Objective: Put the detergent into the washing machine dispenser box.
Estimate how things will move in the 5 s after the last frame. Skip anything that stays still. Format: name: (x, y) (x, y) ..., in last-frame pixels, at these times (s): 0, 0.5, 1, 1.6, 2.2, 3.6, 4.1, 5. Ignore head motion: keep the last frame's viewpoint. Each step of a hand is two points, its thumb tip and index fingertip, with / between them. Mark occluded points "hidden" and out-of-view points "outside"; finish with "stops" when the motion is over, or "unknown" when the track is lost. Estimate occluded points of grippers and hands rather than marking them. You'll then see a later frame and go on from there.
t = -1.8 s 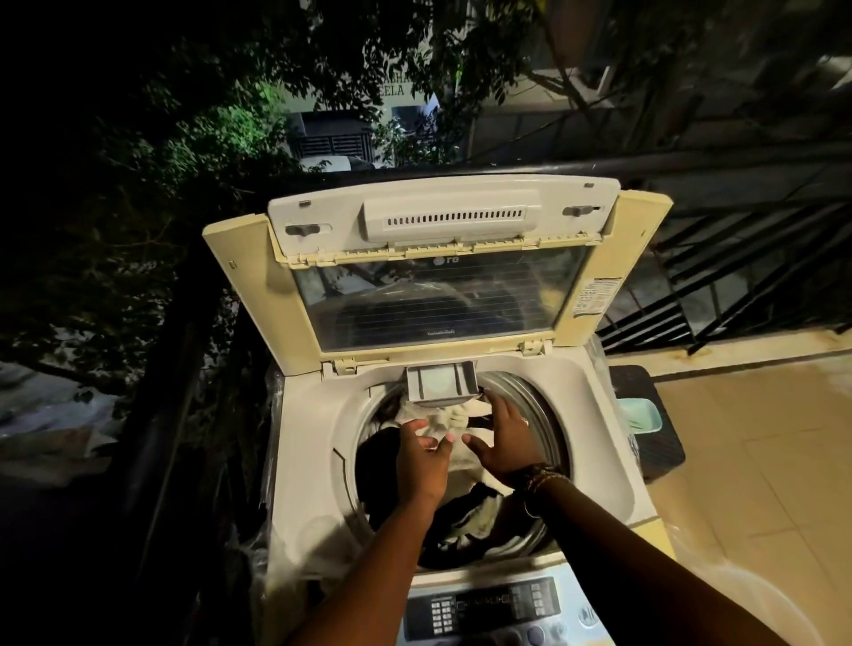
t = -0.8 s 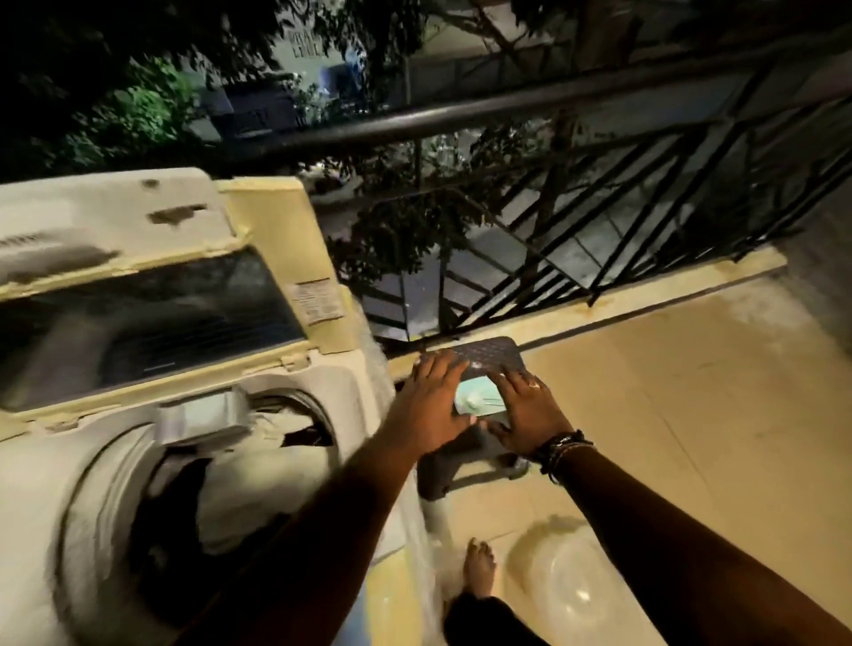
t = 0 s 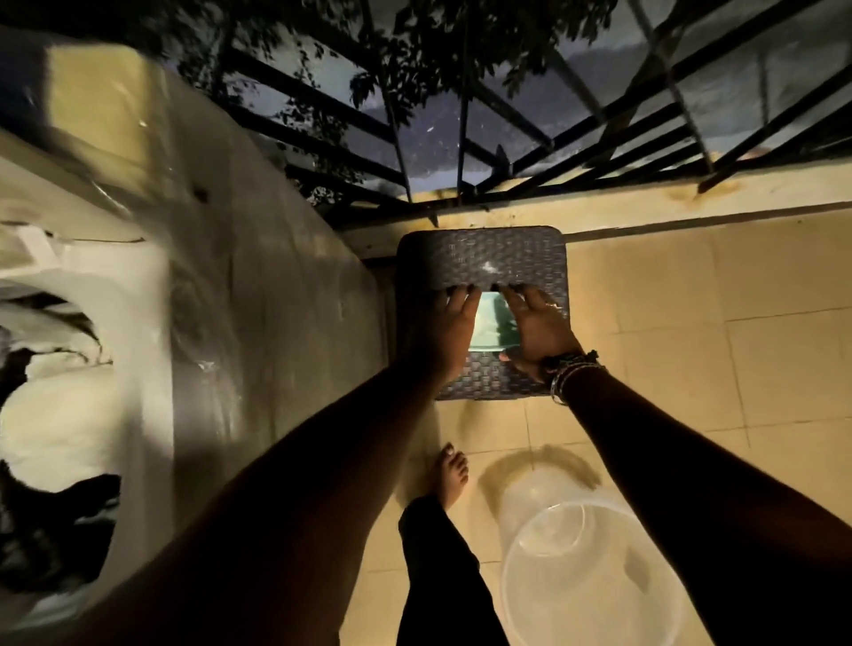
mint green detergent tub: (493, 321) (503, 343) (160, 466) outside outside outside outside outside
small pale green scoop: (487, 342) (494, 362) (62, 524) outside outside outside outside outside
left hand: (455, 351)/(468, 294) (451, 384)/(482, 291) (6, 506)/(5, 388) outside outside outside outside outside
right hand: (503, 359)/(506, 283) (524, 394)/(529, 301) (210, 535)/(135, 386) outside outside outside outside outside

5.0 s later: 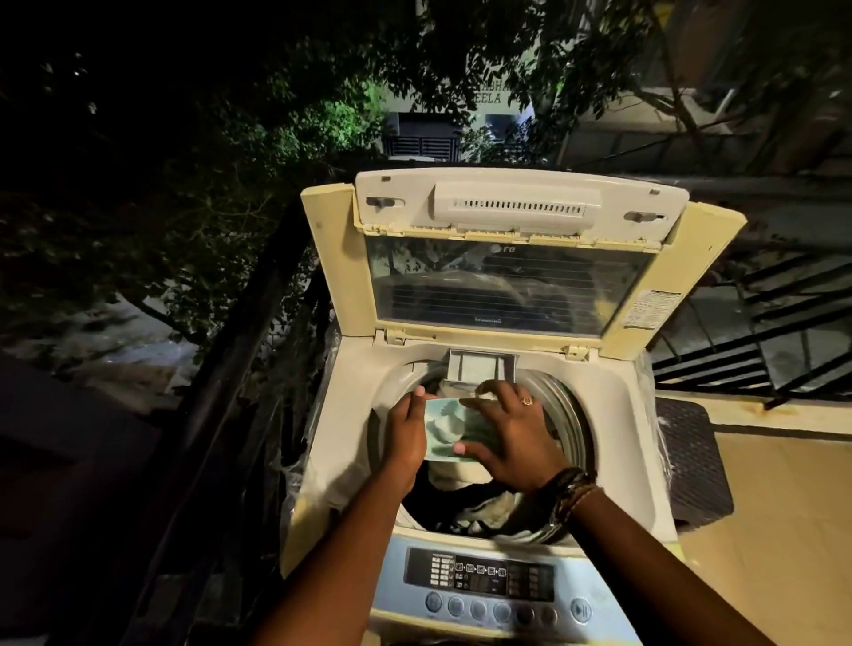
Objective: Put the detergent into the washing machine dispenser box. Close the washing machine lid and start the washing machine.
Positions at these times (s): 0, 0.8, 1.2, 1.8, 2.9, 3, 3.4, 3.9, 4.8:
mint green detergent tub: (461, 429) (655, 437) (741, 437) (669, 456) (682, 456) stops
small pale green scoop: (450, 428) (651, 438) (752, 436) (680, 452) hidden hidden (677, 463) stops
left hand: (418, 392)/(436, 403) (653, 483)/(655, 388) (756, 481)/(752, 406) (679, 478)/(661, 431) (709, 387)/(707, 348) (663, 397)/(662, 369) (470, 446)/(467, 417) (468, 408)/(459, 366) (451, 371)/(444, 323)
right hand: (453, 444)/(464, 401) (651, 481)/(676, 406) (758, 470)/(767, 411) (696, 475)/(695, 442) (701, 385)/(699, 344) (670, 399)/(668, 358) (525, 456)/(521, 418) (489, 418)/(501, 390) (500, 379)/(499, 349)

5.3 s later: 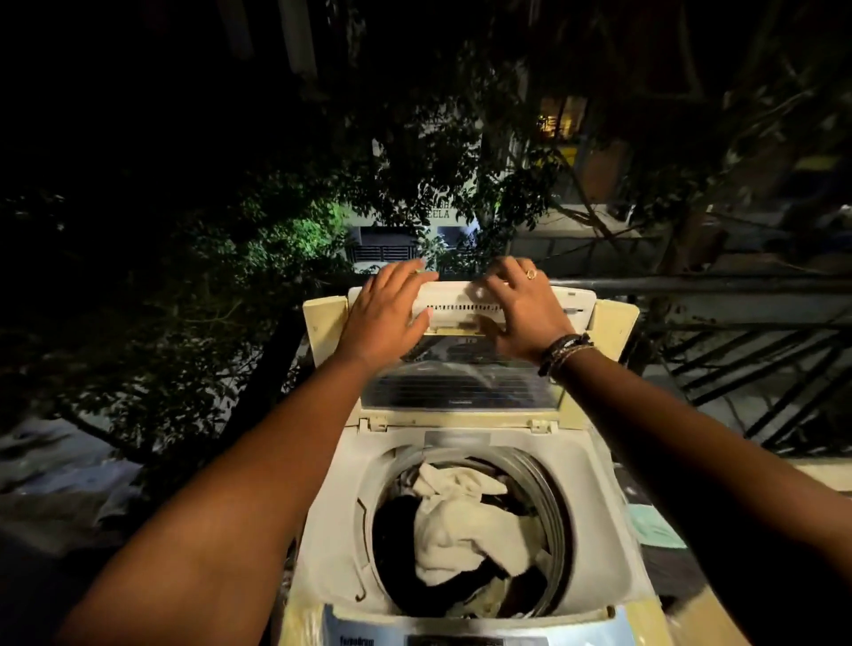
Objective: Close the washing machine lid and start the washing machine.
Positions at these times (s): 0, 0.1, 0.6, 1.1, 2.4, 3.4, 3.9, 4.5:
folding washing machine lid with window: (461, 360) (463, 362) (472, 409) (467, 498) stops
left hand: (427, 310)/(430, 274) (437, 305)/(427, 269) (454, 381)/(436, 399) (464, 618)/(450, 591) outside/(413, 634) outside/(418, 635) outside/(410, 644) outside/(411, 623)
right hand: (479, 320)/(483, 282) (480, 324)/(495, 275) (510, 431)/(527, 400) outside/(527, 591) outside outside outside/(589, 645) outside

